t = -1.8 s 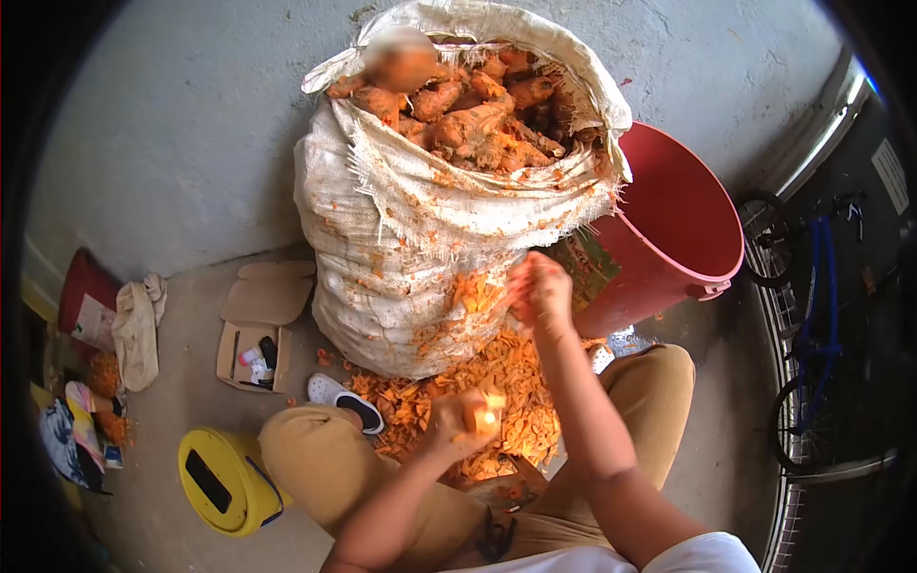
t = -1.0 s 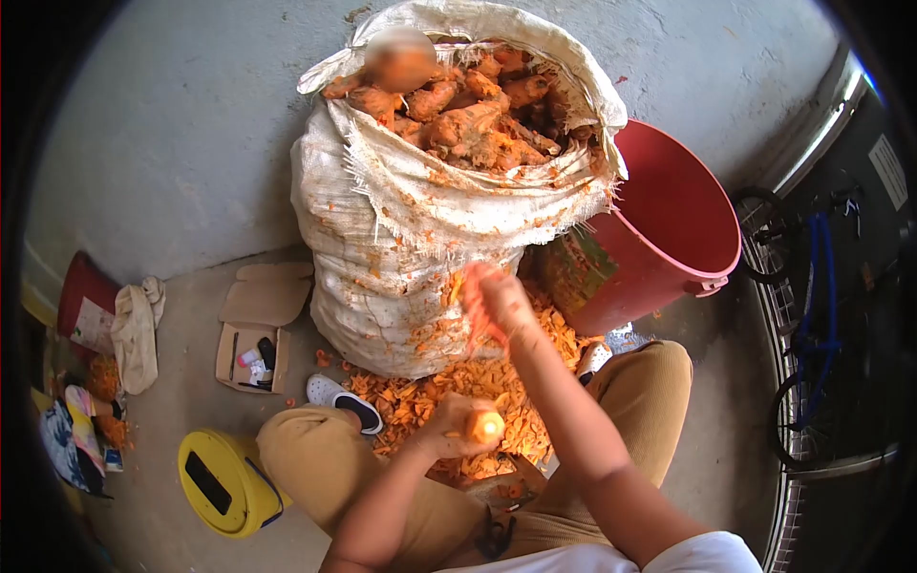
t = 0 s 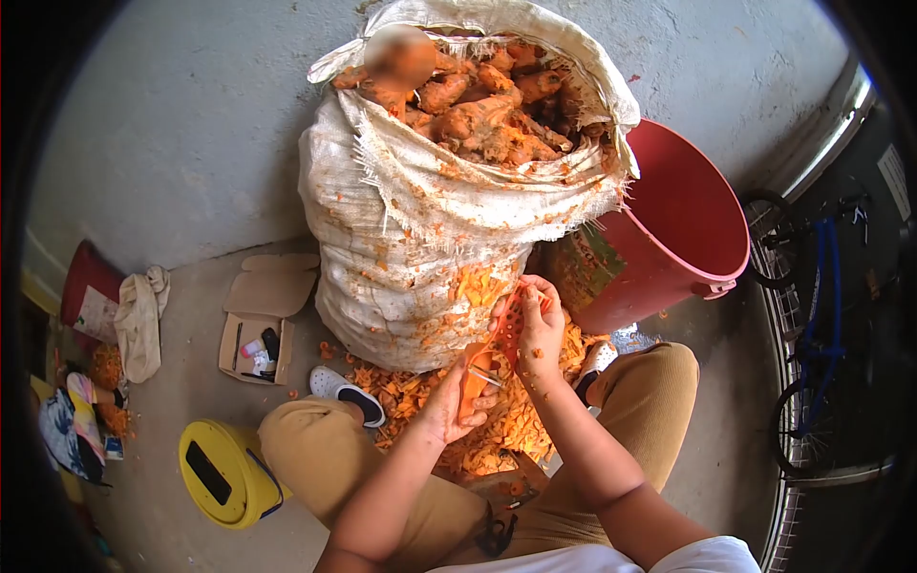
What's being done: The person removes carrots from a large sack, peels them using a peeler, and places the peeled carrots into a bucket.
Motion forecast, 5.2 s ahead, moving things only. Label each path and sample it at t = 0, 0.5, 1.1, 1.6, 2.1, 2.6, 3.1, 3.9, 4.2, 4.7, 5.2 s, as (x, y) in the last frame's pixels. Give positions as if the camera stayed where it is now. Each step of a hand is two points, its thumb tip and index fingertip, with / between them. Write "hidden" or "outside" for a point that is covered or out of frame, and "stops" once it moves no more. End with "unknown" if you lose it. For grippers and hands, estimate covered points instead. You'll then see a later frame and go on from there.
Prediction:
red plastic peeler: (500, 338) (521, 327) (490, 337) (508, 327) (555, 299) (507, 328) (521, 316) (579, 309) (571, 317) (544, 339) (531, 332)
small peeled carrot: (473, 378) (469, 375) (473, 388) (483, 376) (481, 372) (489, 377) (504, 375) (500, 376) (483, 366) (491, 382) (484, 386)
left hand: (466, 355)/(490, 365) (473, 364)/(486, 364) (466, 365)/(480, 385) (473, 362)/(485, 385) (468, 363)/(503, 373) (482, 369)/(492, 385) (483, 363)/(502, 388) (493, 371)/(508, 367) (469, 365)/(497, 374) (506, 404)/(495, 364) (499, 396)/(487, 375)
right hand: (532, 287)/(523, 281) (557, 283)/(549, 277) (496, 300)/(503, 283) (522, 283)/(527, 270) (566, 260)/(565, 249) (518, 285)/(522, 272) (527, 265)/(526, 256) (597, 262)/(594, 258) (582, 272)/(576, 268) (549, 288)/(538, 284) (545, 276)/(534, 279)

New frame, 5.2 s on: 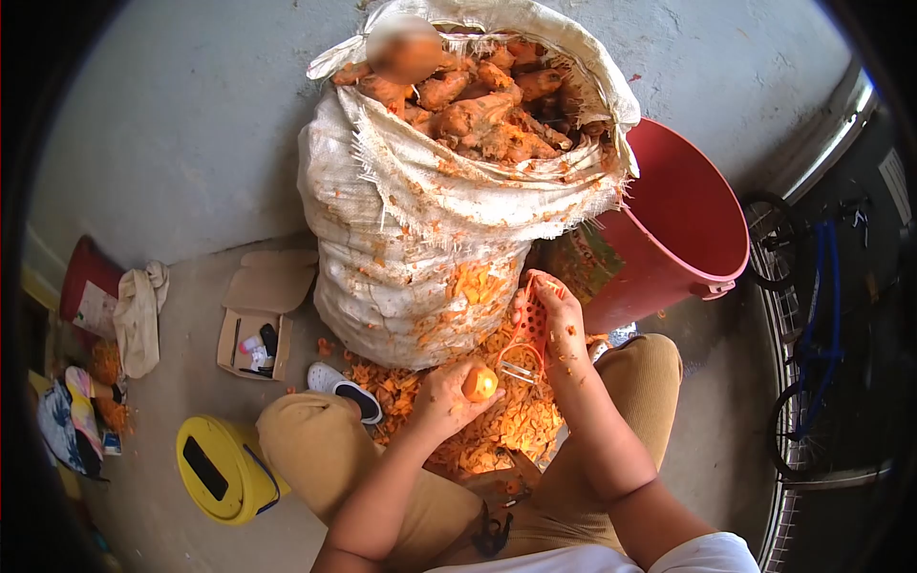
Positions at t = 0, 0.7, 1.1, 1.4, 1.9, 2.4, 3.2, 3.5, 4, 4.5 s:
red plastic peeler: (527, 329) (504, 348) (554, 314) (537, 298) hidden hidden hidden hidden hidden hidden
small peeled carrot: (480, 384) (485, 403) (477, 396) (467, 373) (567, 262) (583, 249) (592, 268) (596, 271) (615, 274) (725, 274)
left hand: (495, 394)/(483, 373) (490, 397)/(483, 381) (485, 380)/(473, 378) (460, 344)/(476, 349) (553, 245)/(563, 231) (561, 237)/(613, 243) (565, 247)/(589, 307) (571, 248)/(591, 311) (605, 265)/(606, 319) (715, 278)/(709, 252)
right hand: (542, 274)/(531, 277) (526, 290)/(518, 284) (573, 265)/(564, 259) (536, 289)/(536, 284) (549, 321)/(549, 316) (566, 329)/(560, 319) (568, 338)/(563, 337) (569, 338)/(557, 329) (565, 337)/(552, 329) (555, 323)/(549, 313)

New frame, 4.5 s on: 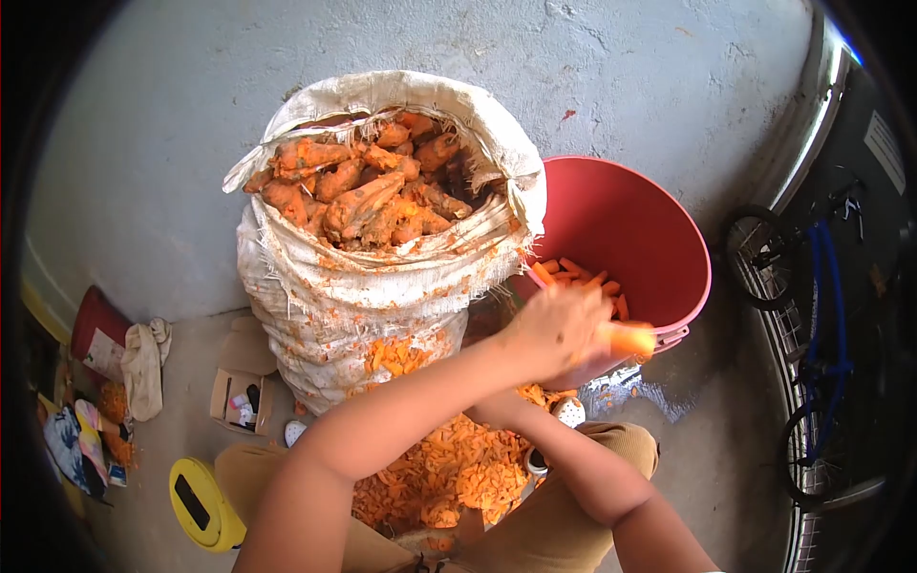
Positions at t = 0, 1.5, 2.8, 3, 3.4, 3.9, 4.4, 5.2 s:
large white woven sack: (378, 258) (378, 258) (389, 249) (390, 245) (395, 246) (394, 249) (398, 242) (383, 253)
left hand: (605, 347)/(599, 315) (381, 164)/(370, 147) (515, 129)/(494, 112) (523, 107)/(502, 109) (555, 107)/(554, 115) (524, 125)/(539, 117) (551, 105)/(559, 94) (530, 166)/(532, 147)

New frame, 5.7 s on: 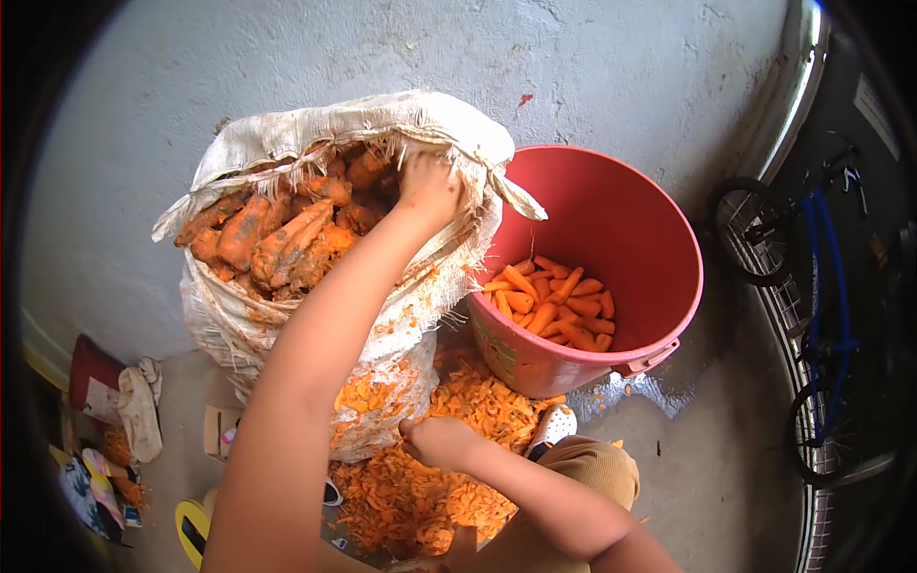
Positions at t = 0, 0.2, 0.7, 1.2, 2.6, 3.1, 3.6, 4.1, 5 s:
red plastic peeler: hidden hidden hidden hidden (426, 424) (413, 429) (372, 462) (375, 461) (423, 393)
large thick carrot: hidden (421, 222) (400, 251) (361, 326) (345, 411) (349, 405) (334, 393) (340, 393) (366, 419)
left hand: (449, 187)/(443, 166) (424, 237)/(414, 193) (402, 288)/(373, 240) (334, 363)/(324, 327) (302, 433)/(338, 427) (307, 427)/(344, 421) (303, 421)/(347, 409) (315, 419)/(344, 409) (363, 455)/(356, 436)
right hand: (411, 446)/(416, 435) (413, 446)/(417, 435) (410, 447)/(417, 437) (411, 441)/(417, 431) (409, 404)/(408, 406) (392, 411)/(389, 407) (373, 471)/(347, 436) (387, 467)/(348, 441) (442, 347)/(433, 343)

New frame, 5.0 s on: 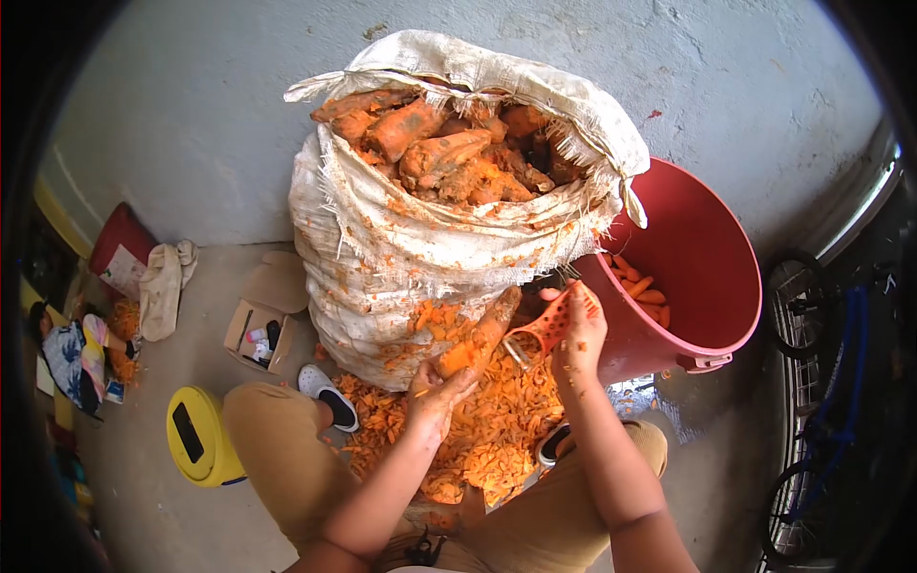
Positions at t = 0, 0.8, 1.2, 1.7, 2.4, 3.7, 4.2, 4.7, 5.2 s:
red plastic peeler: (546, 325) (564, 304) (562, 301) (495, 307) (416, 336) (411, 342) (445, 334) (438, 322) (506, 318)
large thick carrot: (477, 338) (485, 360) (422, 377) (369, 348) (372, 366) (372, 367) (382, 365) (368, 363) (373, 360)
left hand: (467, 371)/(453, 354) (474, 391)/(454, 369) (415, 414)/(391, 381) (347, 377)/(335, 348) (363, 387)/(350, 362) (371, 388)/(356, 360) (382, 390)/(361, 362) (357, 387)/(343, 360) (348, 388)/(339, 361)
right hand: (580, 288)/(568, 284) (590, 275)/(586, 270) (585, 267)/(585, 264) (513, 278)/(515, 271) (440, 301)/(446, 296) (431, 312)/(441, 305) (473, 304)/(473, 306) (461, 288)/(463, 285) (543, 289)/(537, 287)

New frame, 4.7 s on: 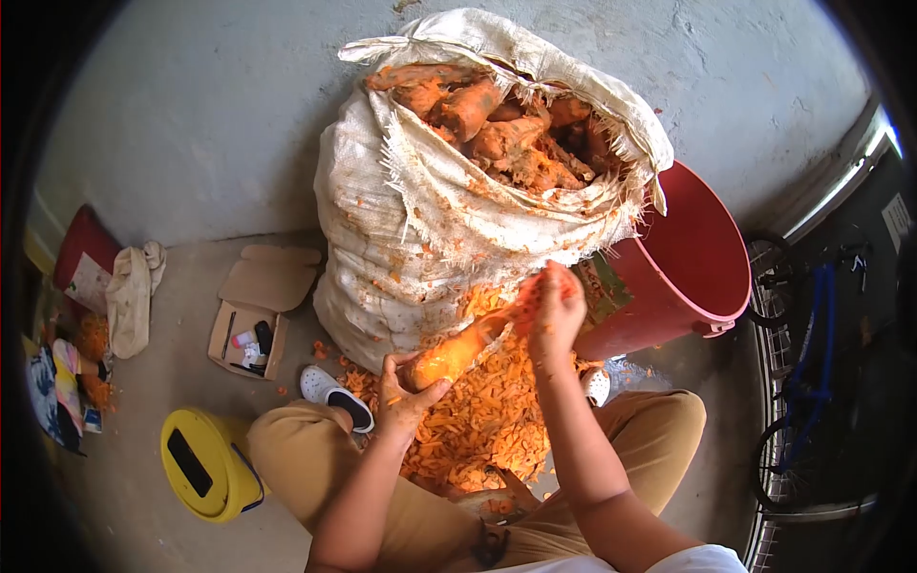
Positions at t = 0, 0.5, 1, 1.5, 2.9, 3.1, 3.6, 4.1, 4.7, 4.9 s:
red plastic peeler: (524, 305) (575, 298) (534, 299) (523, 309) (546, 318) (542, 320) (515, 309) (570, 289) (534, 304) (536, 316)
large thick carrot: (450, 355) (457, 351) (468, 361) (448, 358) (436, 350) (451, 351) (459, 364) (458, 356) (433, 340) (428, 336)
left hand: (445, 383)/(415, 356) (438, 387)/(410, 359) (461, 396)/(431, 368) (438, 390)/(412, 366) (429, 381)/(399, 354) (432, 379)/(411, 359) (453, 393)/(425, 370) (442, 389)/(419, 368) (420, 373)/(400, 355) (411, 368)/(394, 349)
right hand: (551, 270)/(546, 267) (610, 270)/(601, 268) (560, 272)/(558, 272) (560, 270)/(555, 267) (567, 297)/(570, 291) (572, 287)/(564, 283) (557, 281)/(558, 279) (606, 262)/(603, 258) (547, 278)/(552, 266) (559, 290)/(560, 283)

